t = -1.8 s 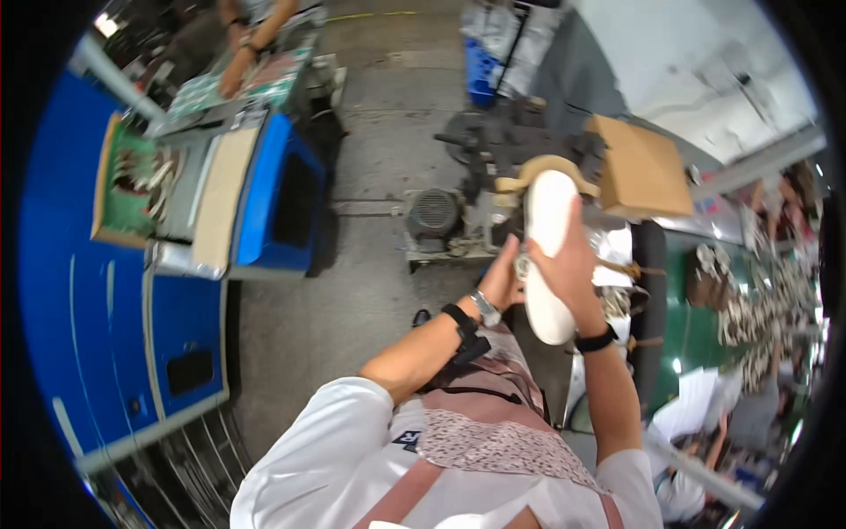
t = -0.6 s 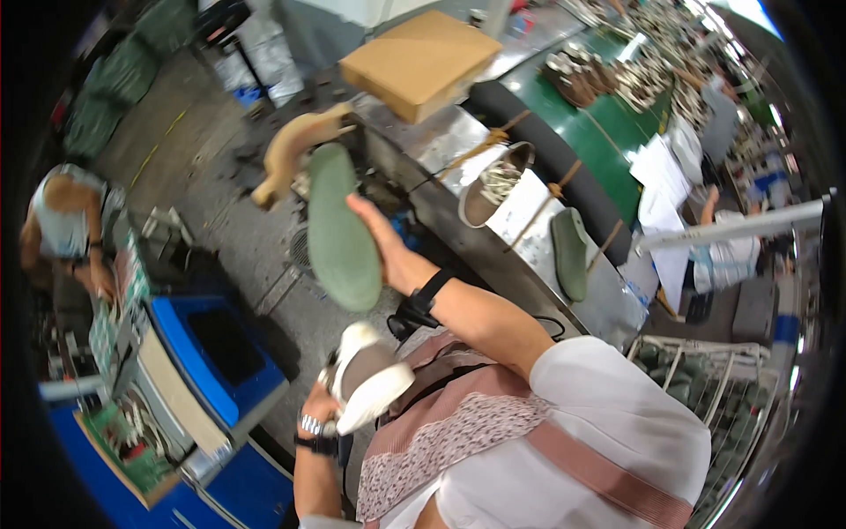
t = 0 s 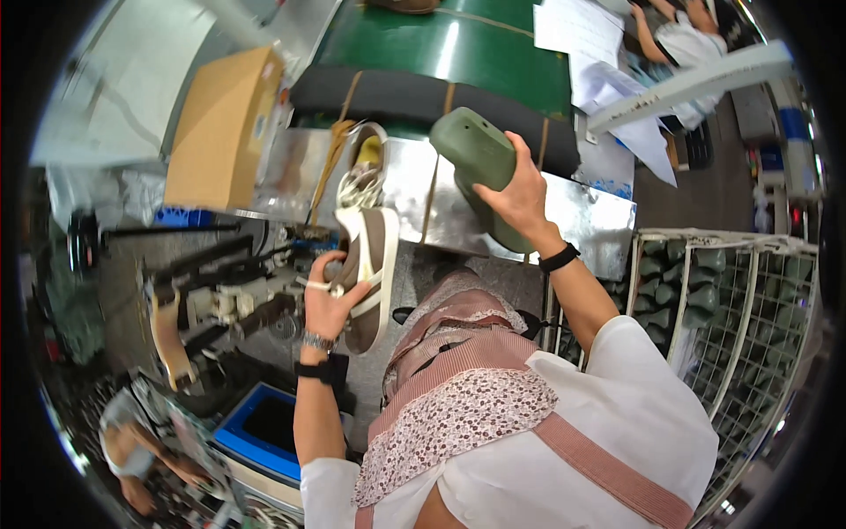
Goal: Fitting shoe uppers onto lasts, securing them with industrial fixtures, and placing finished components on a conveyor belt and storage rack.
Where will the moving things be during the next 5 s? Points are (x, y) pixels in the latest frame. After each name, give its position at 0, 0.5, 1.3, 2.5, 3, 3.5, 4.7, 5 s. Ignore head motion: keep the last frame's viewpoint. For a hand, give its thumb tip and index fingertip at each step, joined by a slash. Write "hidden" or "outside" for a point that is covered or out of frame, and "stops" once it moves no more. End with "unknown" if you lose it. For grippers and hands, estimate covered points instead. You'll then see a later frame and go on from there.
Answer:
brown sneaker with white sole: (364, 165) (357, 156) (507, 30) stops
brown sneaker with white sole: (366, 275) (374, 219) (467, 52) stops
green shoe last: (502, 227) (502, 227) (513, 240) (691, 362) hidden hidden hidden hidden
green shoe last: (476, 149) (524, 188) (506, 208) (693, 337) hidden hidden hidden hidden
brown sneaker with white sole: hidden hidden hidden hidden hidden (262, 489) (303, 351) (267, 325)
left hand: (366, 289)/(345, 260) (390, 205)/(366, 183) (490, 195)/(487, 189) (672, 346)/(697, 332) (450, 362)/(440, 340) (252, 476)/(268, 496) (316, 373)/(272, 369) (280, 335)/(263, 344)
right hand: (477, 193)/(506, 140) (495, 208)/(507, 179) (483, 246)/(504, 253) (688, 350)/(677, 348) (628, 327)/(634, 315) (420, 354)/(411, 334) (282, 346)/(262, 291) (248, 330)/(215, 287)

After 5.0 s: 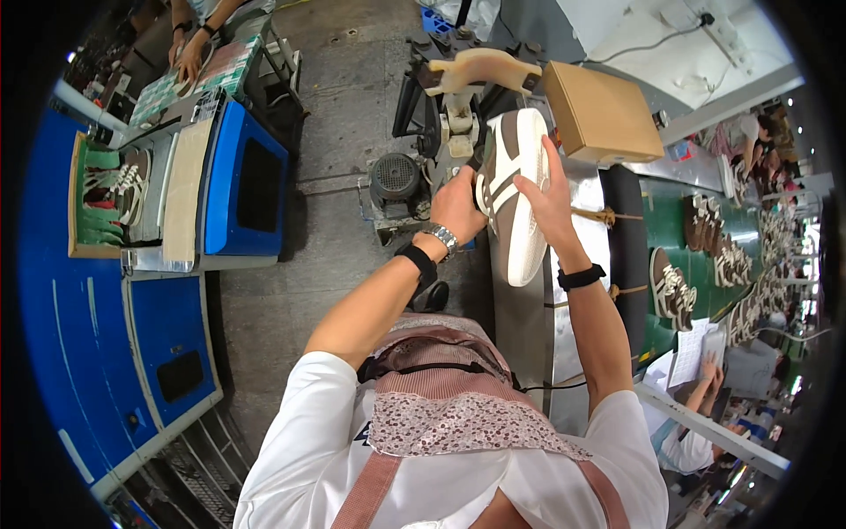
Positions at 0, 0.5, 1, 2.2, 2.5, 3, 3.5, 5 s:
brown sneaker with white sole: (513, 194) (513, 197) (520, 197) (385, 294) (509, 246) (579, 249) stops
green shoe last: hidden hidden hidden (538, 201) (627, 255) (591, 346) (590, 349) hidden
brown sneaker with white sole: hidden hidden (184, 187) (184, 187) (184, 187) (184, 187) (174, 179) (512, 187)
left hand: (492, 205)/(475, 185) (493, 213)/(495, 199) (502, 190)/(528, 192) (372, 313)/(358, 292) (479, 265)/(464, 243) (507, 255)/(517, 229) (182, 167)/(165, 194) (483, 213)/(487, 149)
right hand: (520, 179)/(546, 140) (502, 190)/(523, 131) (508, 185)/(533, 157) (528, 180)/(486, 171) (612, 256)/(575, 242) (579, 349)/(592, 351) (540, 353)/(559, 344) (506, 180)/(540, 130)

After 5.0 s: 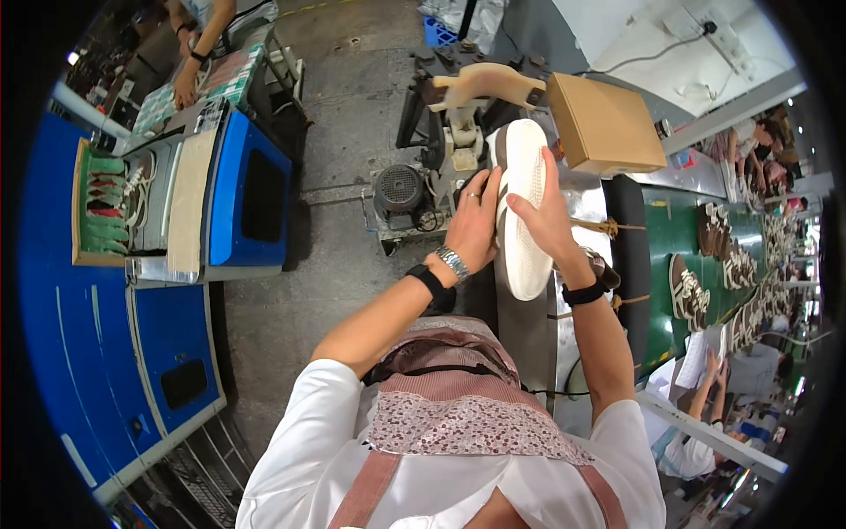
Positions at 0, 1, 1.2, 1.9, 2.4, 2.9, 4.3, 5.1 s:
brown sneaker with white sole: (598, 271) (598, 271) (598, 271) (598, 271) (598, 271) (594, 267) (689, 293) (689, 293)
green shoe last: hidden hidden (609, 362) (609, 362) (609, 362) (609, 362) (532, 480) hidden
brown sneaker with white sole: (524, 209) (521, 218) (510, 220) (427, 303) (501, 311) (558, 288) (675, 300) (675, 300)
green shoe last: hidden hidden hidden (443, 181) (596, 249) (582, 354) (504, 430) hidden
left hand: (493, 231)/(499, 169) (480, 204)/(515, 209) (466, 201)/(499, 195) (397, 295)/(407, 278) (490, 317)/(493, 287) (561, 289)/(576, 266) (547, 459)/(558, 462) (486, 425)/(495, 419)
right hand: (517, 200)/(552, 149) (493, 222)/(546, 162) (492, 225)/(548, 167) (477, 183)/(456, 178) (613, 312)/(658, 293) (599, 367)/(618, 366) (526, 468)/(498, 466) outside

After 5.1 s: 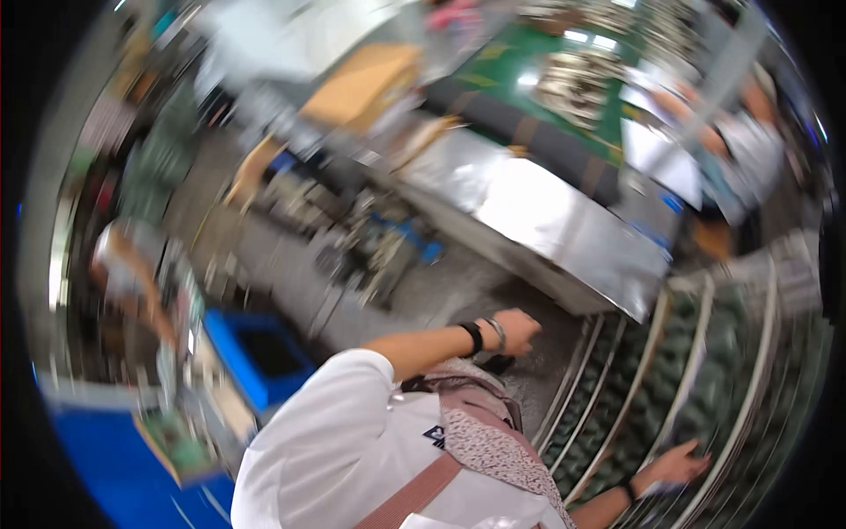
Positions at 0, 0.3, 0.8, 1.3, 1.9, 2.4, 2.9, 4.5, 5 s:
brown sneaker with white sole: hidden (200, 354) (207, 360) (280, 249) (340, 179) (329, 190) (342, 194) (407, 179) (462, 150)
green shoe last: hidden (197, 354) (199, 361) (247, 291) hidden hidden hidden (449, 101) (548, 194)
left hand: (521, 344)/(529, 332) (313, 339)/(308, 328) (220, 351)/(220, 371) (303, 302)/(286, 276) (361, 216)/(321, 180) (359, 207)/(344, 196) (327, 214)/(345, 207) (421, 199)/(414, 184) (376, 256)/(364, 250)
right hand: (698, 432)/(710, 440) (546, 299)/(562, 274) (458, 314)/(461, 286) (357, 244)/(349, 273) (353, 173)/(351, 159) (321, 200)/(332, 166) (323, 201)/(329, 170) (456, 146)/(446, 156) (568, 202)/(583, 195)

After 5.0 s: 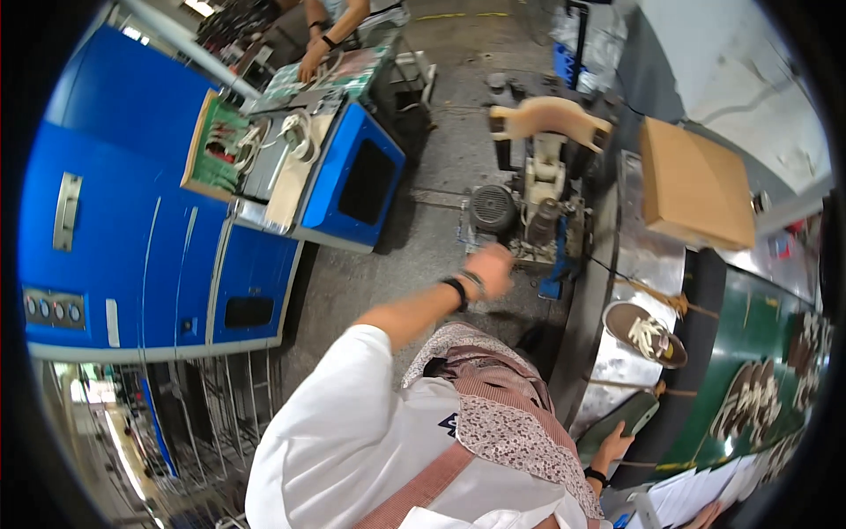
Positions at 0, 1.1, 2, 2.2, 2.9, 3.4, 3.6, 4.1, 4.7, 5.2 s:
brown sneaker with white sole: (645, 333) (645, 333) (645, 333) (645, 333) (645, 333) (645, 333) (645, 333) (645, 333) (648, 321) (708, 337)
brown sneaker with white sole: (300, 136) (369, 176) (562, 251) (542, 234) (548, 253) (548, 262) (507, 280) (437, 333) (611, 350) (676, 352)
green shoe last: hidden hidden hidden hidden hidden hidden hidden (544, 239) (641, 431) (624, 433)
left hand: (506, 280)/(505, 261) (356, 183)/(362, 170) (535, 267)/(550, 204) (539, 239)/(547, 223) (522, 210)/(558, 217) (511, 226)/(550, 228) (480, 244)/(520, 257) (418, 325)/(434, 312) (614, 363)/(642, 325) (685, 376)/(716, 364)
right hand: (622, 422)/(632, 429) (511, 352)/(516, 358) (566, 239)/(616, 204) (527, 224)/(584, 181) (524, 241)/(582, 200) (521, 259)/(592, 221) (565, 265)/(581, 257) (519, 269)/(583, 222) (617, 440)/(648, 446) (618, 403)/(632, 409)

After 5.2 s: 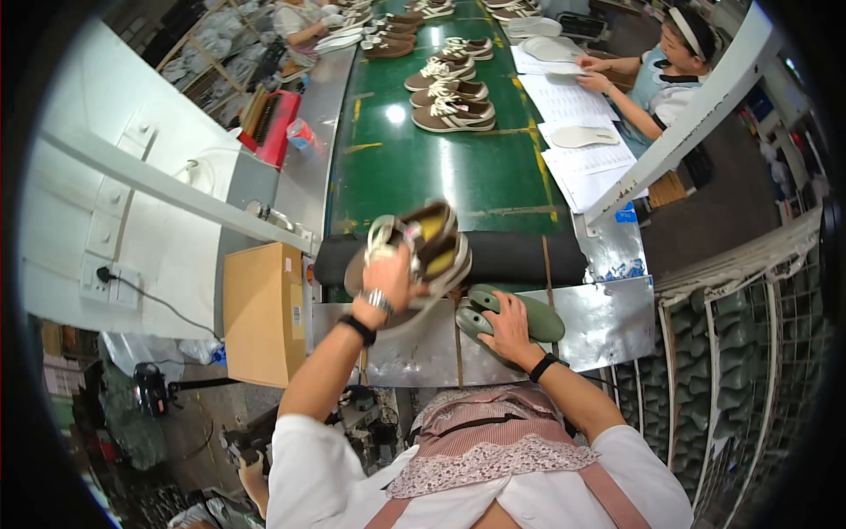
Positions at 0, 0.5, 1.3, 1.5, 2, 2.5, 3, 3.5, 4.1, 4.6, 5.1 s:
brown sneaker with white sole: (397, 241) (452, 152) (452, 152) (452, 152) (452, 152) (452, 152) (452, 152) (452, 152) (452, 152) hidden hidden
green shoe last: (481, 329) (533, 354) (682, 485) (718, 478) hidden hidden hidden hidden hidden hidden hidden
brown sneaker with white sole: (420, 280) (454, 178) stops
green shoe last: (518, 311) (527, 320) (687, 457) (721, 452) hidden hidden hidden hidden hidden hidden hidden
brown sneaker with white sole: hidden hidden hidden hidden hidden outside outside outside (329, 511) (332, 498) (338, 497)
left hand: (428, 289)/(407, 246) (508, 326)/(500, 314) (666, 479)/(693, 445) (699, 477)/(724, 446) (645, 483)/(657, 464) outside outside outside (359, 479)/(313, 481) (363, 455)/(328, 452) (327, 464)/(329, 430)
right hand: (484, 337)/(488, 316) (526, 368)/(545, 358) (676, 481)/(678, 471) (718, 476)/(713, 470) (724, 452)/(731, 452) (538, 486)/(536, 471) (507, 489)/(504, 472) (395, 484)/(385, 496) (322, 475)/(290, 440) (326, 470)/(279, 456) (333, 470)/(295, 450)

